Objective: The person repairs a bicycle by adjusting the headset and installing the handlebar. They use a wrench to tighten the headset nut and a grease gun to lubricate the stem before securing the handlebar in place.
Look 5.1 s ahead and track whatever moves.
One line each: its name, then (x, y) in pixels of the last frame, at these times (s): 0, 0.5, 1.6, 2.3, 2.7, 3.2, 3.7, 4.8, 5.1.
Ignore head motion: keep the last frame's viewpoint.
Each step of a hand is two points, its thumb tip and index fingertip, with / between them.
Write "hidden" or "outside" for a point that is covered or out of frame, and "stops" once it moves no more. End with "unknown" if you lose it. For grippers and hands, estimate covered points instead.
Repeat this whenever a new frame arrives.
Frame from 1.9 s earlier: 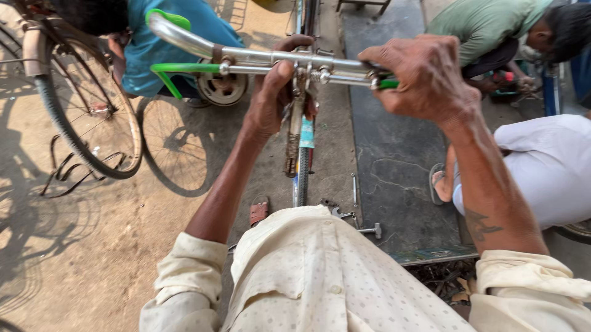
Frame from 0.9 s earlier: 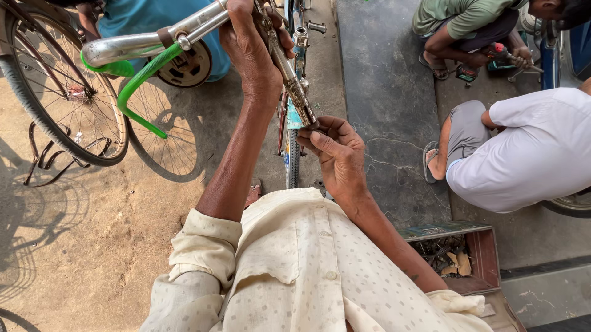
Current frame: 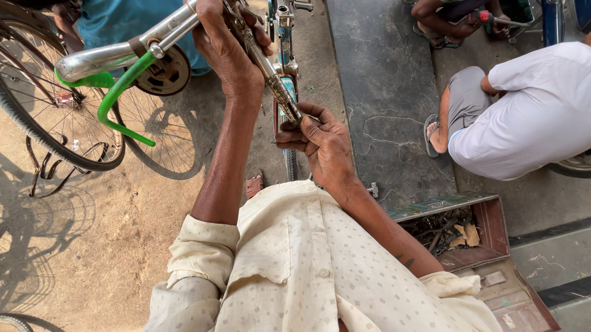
chrome handlebar with stem and green grips: (231, 11) (207, 15) (200, 120) (207, 169) (210, 167) (224, 21) outside outside outside
plastic oil bottle with yellow nozzle cap: hidden hidden (409, 298) (417, 319) (448, 286) (472, 100) outside outside outside
left hand: (209, 10)/(237, 17) (177, 24)/(202, 15) (164, 130)/(176, 131) (196, 186)/(191, 185) (201, 170)/(199, 160) (208, 17)/(218, 9) outside outside outside
right hand: (308, 117)/(299, 107) (289, 132)/(281, 120) outside/(341, 324) (393, 308)/(407, 300) (451, 283)/(453, 283) (492, 114)/(498, 91) (419, 16)/outside (424, 2)/outside (417, 7)/outside

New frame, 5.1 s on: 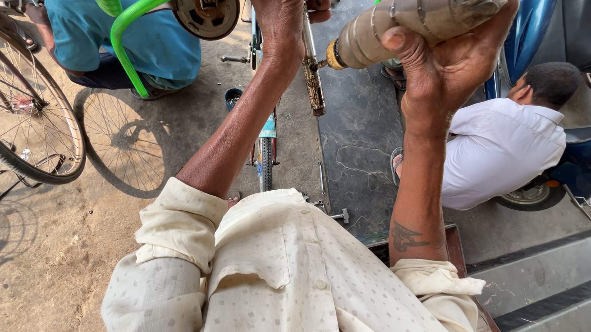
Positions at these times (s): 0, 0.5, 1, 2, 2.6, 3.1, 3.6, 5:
chrome handlebar with stem and green grips: (307, 18) (304, 25) (289, 25) (268, 29) (281, 26) (284, 39) (285, 51) (275, 46)
plastic oil bottle with yellow nozzle cap: (416, 28) (415, 42) (416, 50) (398, 54) (423, 69) (410, 80) (392, 73) (411, 110)
left hand: outside outside outside (231, 10)/(269, 17) outside/(276, 9) (268, 15)/(277, 20) (268, 23)/(280, 29) (258, 29)/(273, 40)
right hand: (391, 44)/outside (391, 61)/(464, 17) (400, 61)/(473, 20) (401, 60)/(438, 34) (420, 79)/(461, 57) (398, 93)/(460, 65) (367, 90)/(432, 54) (402, 121)/(468, 97)

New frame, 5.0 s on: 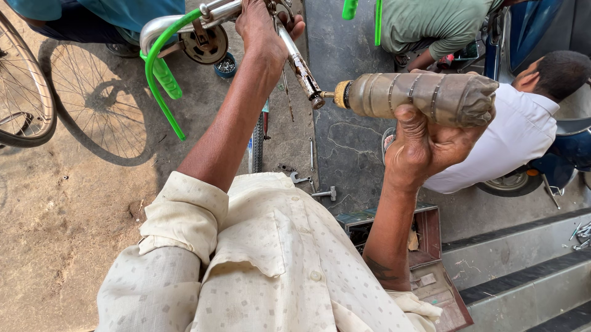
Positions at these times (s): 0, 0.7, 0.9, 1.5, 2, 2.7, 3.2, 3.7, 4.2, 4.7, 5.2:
chrome handlebar with stem and green grips: (272, 9) (262, 14) (260, 19) (264, 21) (262, 24) outside outside outside (12, 162) (41, 157) (52, 146)
plastic oil bottle with yellow nozzle cap: (417, 98) (410, 107) (411, 107) (411, 100) (424, 107) (418, 55) outside outside outside outside outside
left hand: outside/(271, 1) (237, 4)/(267, 18) (234, 9)/(265, 23) (238, 14)/(267, 25) (239, 17)/(265, 27) outside outside outside outside (22, 164)/(11, 154) (33, 153)/(20, 144)
right hand: (407, 110)/(479, 90) (396, 119)/(469, 92) (395, 118)/(474, 92) (388, 111)/(471, 87) (409, 118)/(479, 95) (436, 61)/(446, 48) outside outside outside outside outside

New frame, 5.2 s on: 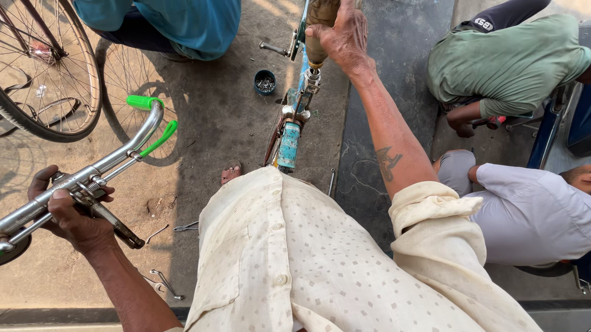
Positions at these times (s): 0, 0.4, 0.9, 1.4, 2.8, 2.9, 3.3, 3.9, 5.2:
chrome handlebar with stem and green grips: (81, 183) (81, 163) (102, 152) (98, 158) (96, 155) (96, 153) (100, 153) (106, 143) hidden
plastic oil bottle with yellow nozzle cap: (320, 26) (358, 34) (354, 44) (329, 35) (354, 35) (354, 35) (346, 34) (346, 41) (331, 263)
left hand: (62, 195)/(54, 175) (64, 169)/(56, 148) (89, 156)/(77, 135) (82, 162)/(69, 144) (83, 159)/(74, 138) (84, 157)/(75, 135) (88, 154)/(76, 131) (94, 144)/(85, 119) unknown
right hand: (309, 28)/outside (353, 29)/(386, 15) (348, 41)/(379, 26) (313, 40)/(352, 5) (347, 29)/(379, 15) (347, 27)/(382, 12) (336, 27)/(376, 3) (338, 28)/(390, 6) (338, 255)/(344, 268)

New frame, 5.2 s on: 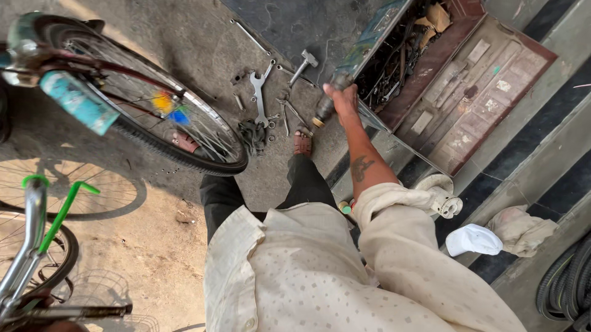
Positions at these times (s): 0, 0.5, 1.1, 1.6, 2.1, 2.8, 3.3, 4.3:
right hand: (325, 87)/(347, 87) (397, 156)/(414, 133) (148, 152)/(27, 117) outside outside outside outside outside

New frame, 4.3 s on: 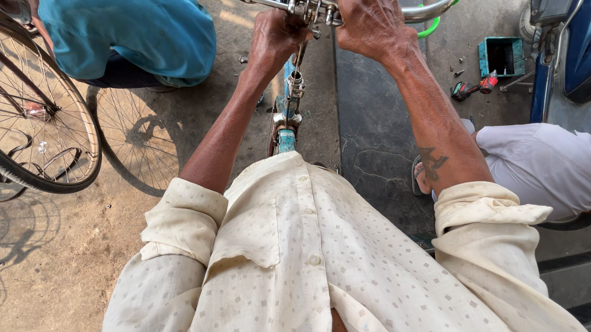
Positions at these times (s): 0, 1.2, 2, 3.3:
chrome handlebar with stem and green grips: (314, 9) (310, 17) (309, 19) (312, 26)
left hand: (315, 27)/(311, 23) (316, 32)/(309, 36) (317, 38)/(311, 37) (318, 38)/(308, 46)
right hand: (351, 22)/(343, 4) (345, 26)/(326, 2) (345, 30)/outside (343, 31)/(323, 6)

